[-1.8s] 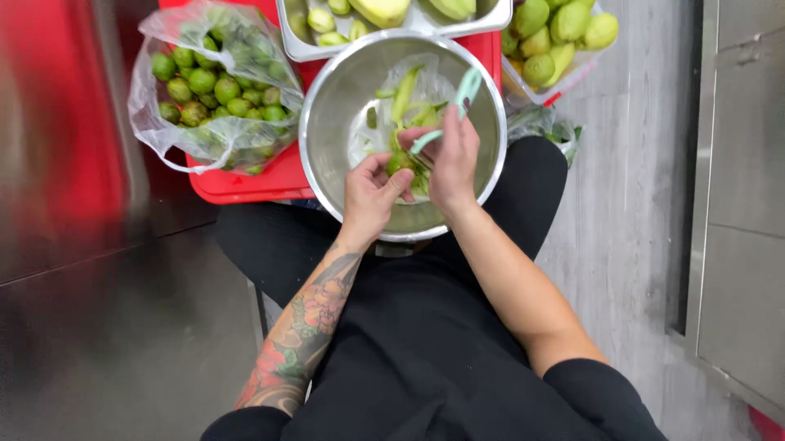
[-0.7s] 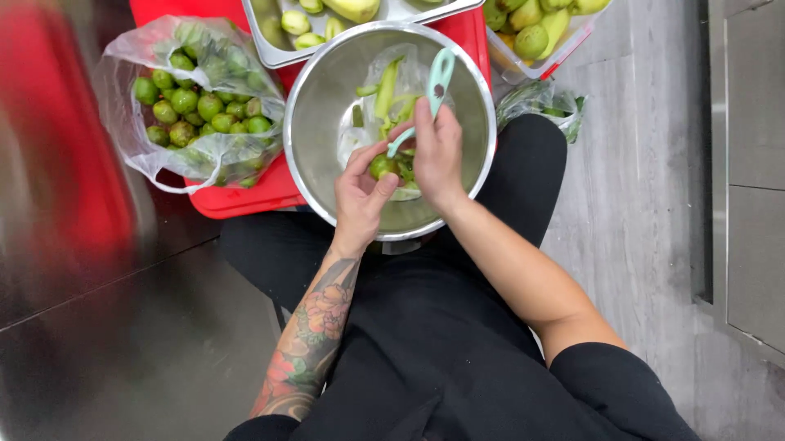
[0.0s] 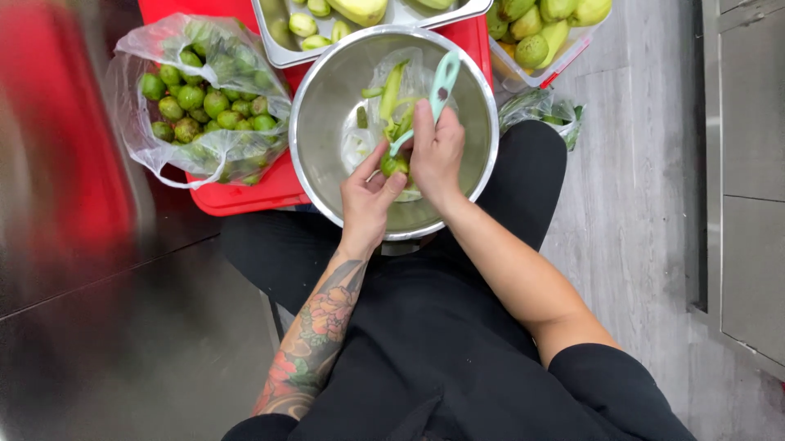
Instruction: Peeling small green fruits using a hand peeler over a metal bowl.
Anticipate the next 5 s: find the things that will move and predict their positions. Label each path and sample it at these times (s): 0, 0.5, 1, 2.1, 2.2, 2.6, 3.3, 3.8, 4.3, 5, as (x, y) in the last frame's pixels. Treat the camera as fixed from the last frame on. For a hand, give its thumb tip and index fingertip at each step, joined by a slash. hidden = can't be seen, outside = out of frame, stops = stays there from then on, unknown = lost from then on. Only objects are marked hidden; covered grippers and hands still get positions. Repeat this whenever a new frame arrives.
mint green hand peeler: (430, 104) (411, 103) (418, 109) (430, 99) (418, 106) (424, 107) (423, 91) (421, 97) (419, 102) (422, 96)
small green fruit: (392, 164) (395, 166) (387, 159) (380, 154) (379, 157) (377, 155) (380, 147) (389, 152) (381, 146) (391, 158)
left hand: (403, 175)/(388, 142) (398, 180)/(398, 148) (396, 174)/(384, 142) (390, 170)/(383, 138) (392, 171)/(379, 143) (395, 168)/(374, 145) (394, 160)/(377, 136) (393, 167)/(387, 141) (396, 163)/(374, 140) (393, 171)/(393, 142)
right hand: (422, 104)/(416, 124) (410, 99)/(404, 120) (412, 105)/(401, 123) (428, 97)/(412, 111) (411, 107)/(400, 122) (414, 103)/(403, 120) (424, 92)/(411, 106) (421, 89)/(410, 114) (414, 100)/(404, 121) (418, 90)/(411, 115)

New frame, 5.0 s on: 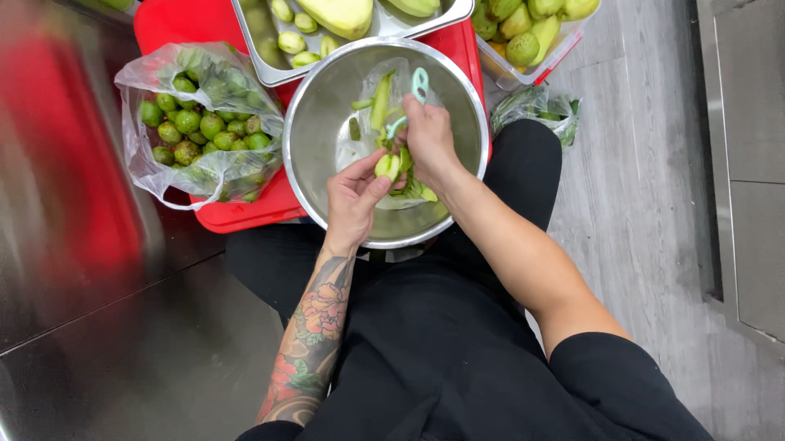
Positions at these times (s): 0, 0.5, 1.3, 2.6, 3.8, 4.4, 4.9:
mint green hand peeler: (412, 104) (414, 115) (411, 110) (410, 106) (402, 134) (401, 103) (395, 107)
small green fruit: (388, 167) (379, 163) (389, 168) (389, 169) (287, 24) stops
small green fruit: hidden hidden hidden hidden hidden (339, 164) (381, 169)
left hand: (387, 178)/(386, 150) (390, 175)/(372, 155) (386, 179)/(384, 157) (381, 175)/(385, 156) (179, 126)/(166, 105) (344, 177)/(337, 151) (386, 174)/(375, 159)
right hand: (408, 99)/(402, 123) (407, 113)/(400, 134) (411, 105)/(402, 127) (412, 104)/(403, 126) (387, 141)/(391, 142) (399, 110)/(389, 120) (390, 106)/(385, 126)

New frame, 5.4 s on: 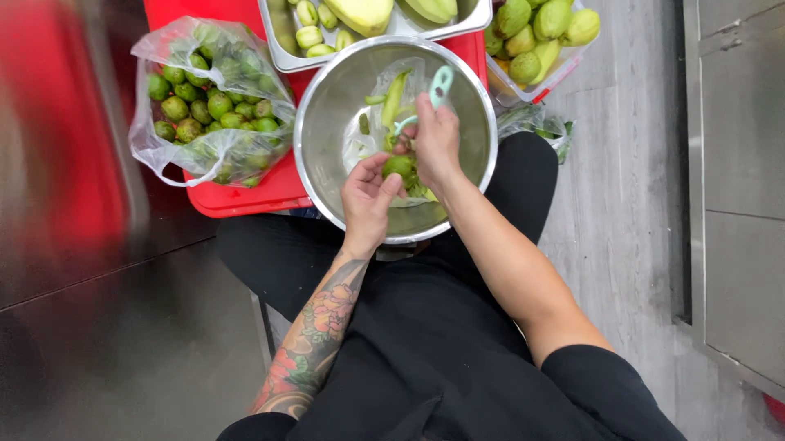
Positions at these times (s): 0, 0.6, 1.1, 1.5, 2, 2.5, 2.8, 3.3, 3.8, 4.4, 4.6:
mint green hand peeler: (428, 102) (417, 116) (423, 112) (419, 118) (426, 115) (425, 106) (441, 109) (449, 112) (429, 109) (436, 119) (423, 120)
right hand: (424, 95)/(416, 112) (414, 109)/(409, 124) (417, 111)/(409, 131) (414, 115)/(402, 132) (425, 109)/(413, 132) (422, 103)/(409, 125) (439, 98)/(426, 119) (438, 107)/(425, 123) (419, 105)/(409, 127) (438, 114)/(417, 125) (421, 117)/(409, 139)

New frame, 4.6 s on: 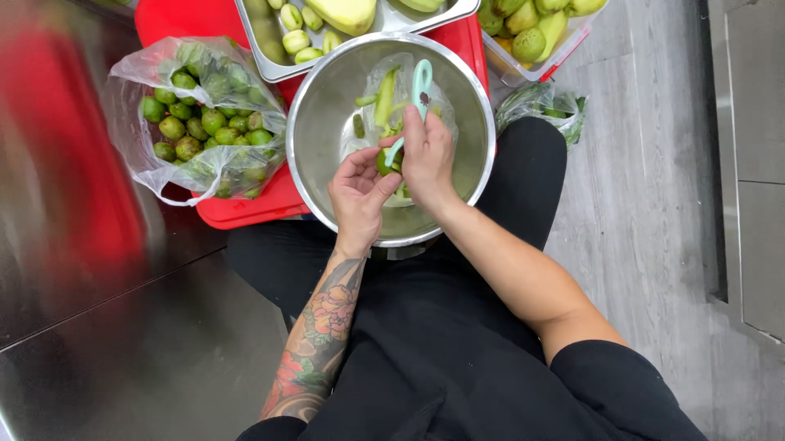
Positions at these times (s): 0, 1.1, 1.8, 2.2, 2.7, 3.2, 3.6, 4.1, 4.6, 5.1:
mint green hand peeler: (415, 110) (438, 102) (423, 101) (413, 100) (421, 110) (439, 99) (422, 106) (419, 109) (432, 100) (417, 105)
left hand: (398, 178)/(380, 148) (379, 164)/(376, 140) (397, 174)/(384, 141) (386, 176)/(385, 145) (392, 173)/(380, 150) (392, 172)/(382, 142) (394, 177)/(387, 146) (392, 171)/(376, 143) (384, 175)/(378, 143) (395, 179)/(387, 154)
right hand: (411, 107)/(402, 131) (433, 100)/(414, 118) (415, 98)/(405, 122) (413, 92)/(405, 117) (420, 107)/(405, 130) (437, 94)/(418, 109) (419, 103)/(406, 128) (418, 104)/(403, 127) (426, 97)/(413, 115) (414, 102)/(402, 125)

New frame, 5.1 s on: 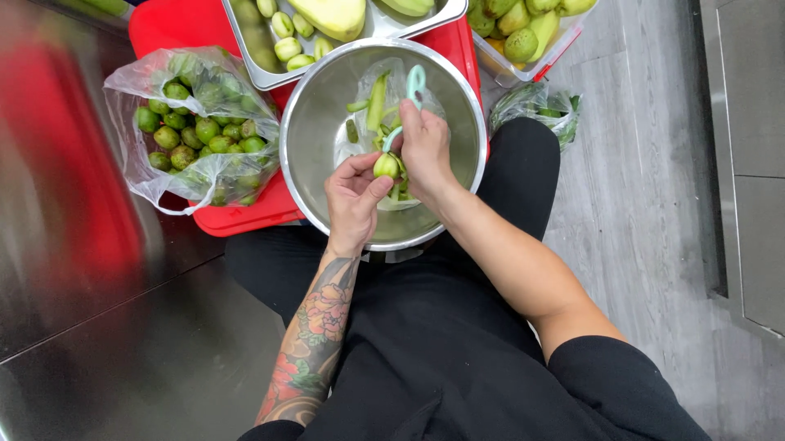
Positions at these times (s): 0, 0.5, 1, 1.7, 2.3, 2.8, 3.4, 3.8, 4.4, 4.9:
mint green hand peeler: (410, 107) (408, 114) (419, 98) (417, 111) (403, 102) (415, 115) (420, 106) (396, 114) (424, 107) (403, 115)
small green fruit: (385, 167) (377, 161) (379, 165) (382, 168) (383, 169) (381, 166) (393, 170) (222, 7) (222, 7) hidden
small green fruit: hidden hidden hidden hidden hidden hidden hidden hidden (173, 110) (373, 170)
left hand: (389, 180)/(381, 156) (387, 177)/(368, 153) (376, 181)/(373, 147) (382, 177)/(379, 151) (387, 179)/(379, 156) (380, 175)/(378, 162) (388, 183)/(388, 157) (192, 43)/(142, 12) (192, 112)/(175, 104) (386, 185)/(370, 145)
right hand: (406, 103)/(395, 127) (405, 111)/(391, 131) (413, 93)/(403, 114) (408, 110)/(401, 133) (397, 98)/(392, 124) (407, 115)/(399, 133) (418, 99)/(409, 124) (385, 128)/(396, 126) (412, 107)/(414, 123) (403, 114)/(388, 130)

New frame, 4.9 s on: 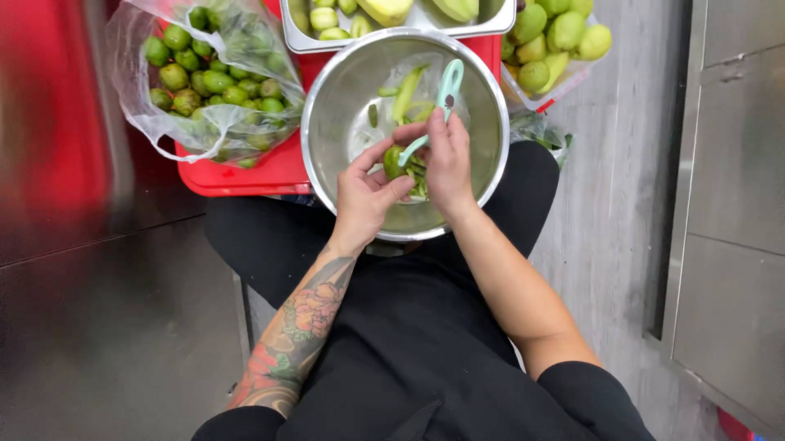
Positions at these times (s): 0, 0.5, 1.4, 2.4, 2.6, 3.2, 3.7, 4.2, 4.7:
small green fruit: (396, 162) (413, 174) (403, 169) (402, 159) (403, 169) (392, 162) (404, 173) (398, 159) (411, 167)
left hand: (409, 179)/(396, 136) (414, 195)/(410, 160) (387, 173)/(381, 174) (400, 181)/(393, 146) (401, 185)/(398, 152) (401, 177)/(388, 148) (402, 186)/(400, 156) (402, 175)/(390, 142) (401, 187)/(411, 158)
right hand: (440, 112)/(419, 125) (438, 108)/(429, 130) (431, 104)/(418, 123) (433, 94)/(420, 112) (440, 100)/(425, 114) (449, 114)/(430, 123) (428, 110)/(415, 128) (435, 118)/(420, 132) (443, 100)/(429, 121)

